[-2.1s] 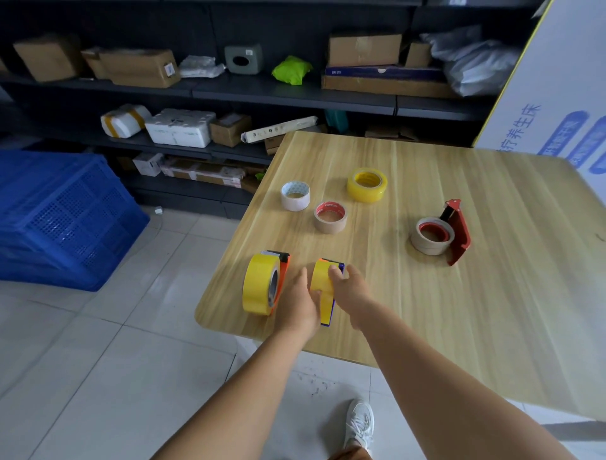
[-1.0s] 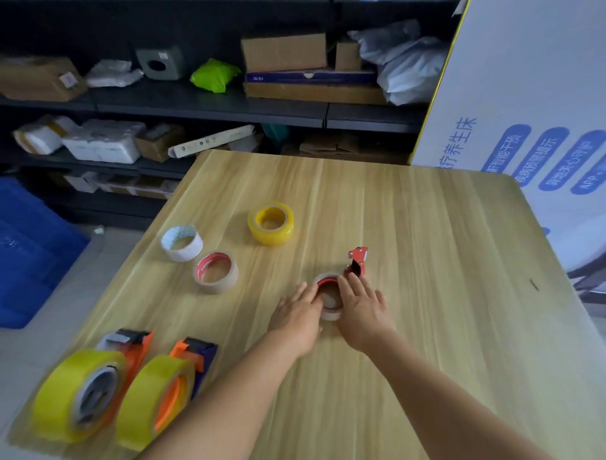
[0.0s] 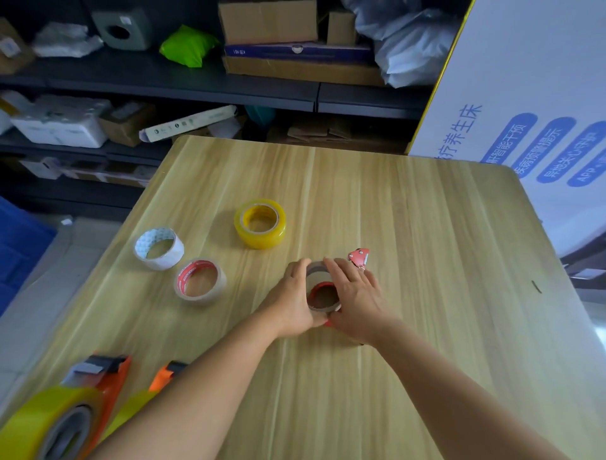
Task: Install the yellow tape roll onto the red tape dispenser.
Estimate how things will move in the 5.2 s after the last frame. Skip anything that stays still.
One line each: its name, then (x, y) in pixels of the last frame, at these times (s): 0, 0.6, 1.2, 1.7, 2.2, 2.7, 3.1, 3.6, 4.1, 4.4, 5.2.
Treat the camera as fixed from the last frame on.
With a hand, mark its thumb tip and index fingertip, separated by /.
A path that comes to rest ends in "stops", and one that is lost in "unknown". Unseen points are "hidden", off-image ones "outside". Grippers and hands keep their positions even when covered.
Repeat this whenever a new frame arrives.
thin beige tape roll with blue-white core: (322, 287) (263, 284) (258, 289) stops
yellow tape roll: (260, 224) (260, 224) (266, 224) (281, 225) (314, 239) (335, 258) (327, 268) (334, 282) (328, 278) (330, 279) (336, 284)
left hand: (334, 315)/(315, 259) (275, 299)/(254, 250) (251, 240)/(256, 233) (264, 225)/(249, 216) (291, 252)/(286, 218) (326, 251)/(307, 220) (310, 224)/(310, 241) (335, 282)/(333, 230) (305, 265)/(308, 249) (323, 279)/(320, 240) (334, 278)/(312, 265)
right hand: (325, 312)/(322, 257) (273, 300)/(272, 255) (271, 246)/(259, 228) (285, 265)/(279, 250) (333, 249)/(345, 209) (342, 260)/(363, 218) (329, 282)/(320, 276) (356, 253)/(337, 276) (341, 303)/(342, 264) (341, 305)/(343, 263) (336, 290)/(361, 250)

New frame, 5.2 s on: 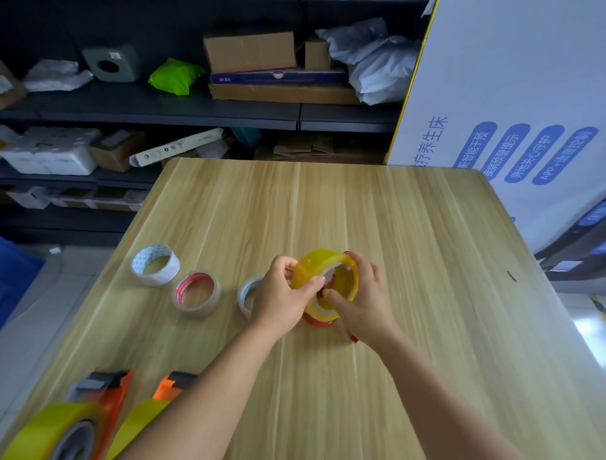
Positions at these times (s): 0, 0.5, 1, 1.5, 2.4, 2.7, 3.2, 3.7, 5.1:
yellow tape roll: (326, 284) (326, 280) (325, 283) (325, 287) (323, 302) (324, 302) (329, 304) (349, 307) (354, 305)
red tape dispenser: (333, 318) (333, 318) (333, 318) (333, 318) (333, 318) (333, 318) (333, 318) (362, 294) (348, 273)
left hand: (324, 277)/(302, 267) (327, 270)/(311, 249) (320, 278)/(315, 263) (321, 279)/(312, 268) (318, 286)/(314, 280) (319, 282)/(301, 295) (329, 285)/(313, 301) (330, 303)/(321, 322) (368, 296)/(355, 271)
right hand: (326, 289)/(346, 251) (332, 289)/(331, 254) (328, 294)/(328, 255) (330, 289)/(322, 259) (333, 270)/(332, 262) (332, 295)/(337, 262) (326, 300)/(339, 264) (331, 324)/(339, 303) (357, 319)/(347, 298)

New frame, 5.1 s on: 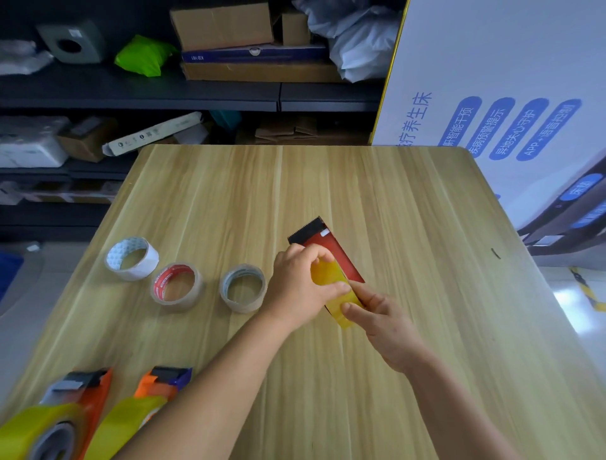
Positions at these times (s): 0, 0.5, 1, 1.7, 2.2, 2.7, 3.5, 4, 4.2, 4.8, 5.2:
yellow tape roll: (336, 290) (341, 297) (344, 310) (345, 307) (340, 288) (348, 284) (345, 308) (336, 297) (333, 293) (348, 301) (365, 308)
red tape dispenser: (331, 258) (329, 309) (327, 329) (333, 325) (323, 268) (323, 280) (317, 297) (318, 286) (323, 284) (340, 293) (356, 296)
left hand: (349, 281)/(336, 255) (336, 280)/(344, 266) (339, 274)/(341, 282) (337, 272)/(324, 278) (334, 266)/(324, 272) (298, 232)/(296, 242) (295, 240)/(289, 247) (302, 225)/(301, 235) (312, 225)/(309, 234) (316, 175)/(305, 195) (305, 166)/(290, 188)
right hand: (340, 304)/(329, 283) (351, 291)/(335, 296) (351, 299)/(340, 308) (346, 289)/(333, 300) (339, 279)/(328, 279) (364, 272)/(353, 286) (314, 314)/(324, 239) (300, 296)/(335, 232) (294, 288)/(322, 235) (316, 294)/(332, 244) (327, 296)/(342, 242)

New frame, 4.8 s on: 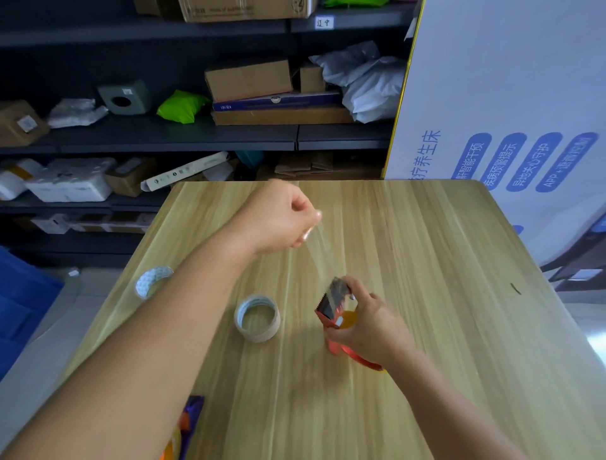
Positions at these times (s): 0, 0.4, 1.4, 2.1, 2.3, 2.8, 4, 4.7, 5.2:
yellow tape roll: (355, 334) (371, 341) (393, 335) (369, 321) (361, 318) (358, 324) (309, 341) (271, 380) outside
red tape dispenser: (339, 325) (349, 328) (370, 318) (355, 297) (348, 292) (344, 295) (295, 311) (254, 382) outside
left hand: (319, 215)/(310, 232) (310, 207)/(297, 226) (280, 201)/(276, 211) (299, 290)/(299, 296) (300, 293)/(300, 302) (306, 306)/(304, 303) (319, 391)/(283, 330) (282, 443)/(285, 391) outside
right hand: (324, 326)/(339, 277) (333, 328)/(349, 275) (359, 323)/(370, 264) (346, 289)/(369, 223) (341, 280)/(355, 230) (347, 264)/(358, 232) (299, 284)/(319, 256) (270, 337)/(281, 318) outside

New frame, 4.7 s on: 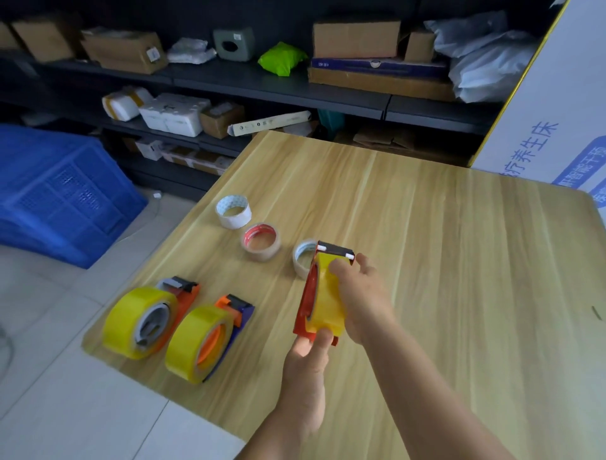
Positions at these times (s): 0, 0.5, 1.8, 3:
yellow tape roll: (328, 294) (271, 380) (269, 378) (271, 373)
red tape dispenser: (313, 291) (255, 385) (258, 387) (279, 385)
left hand: (335, 334)/(334, 312) (250, 435)/(281, 406) (260, 412)/(277, 406) (272, 398)/(256, 384)
right hand: (334, 261)/(347, 249) (263, 368)/(275, 345) (248, 357)/(285, 333) (279, 369)/(280, 381)

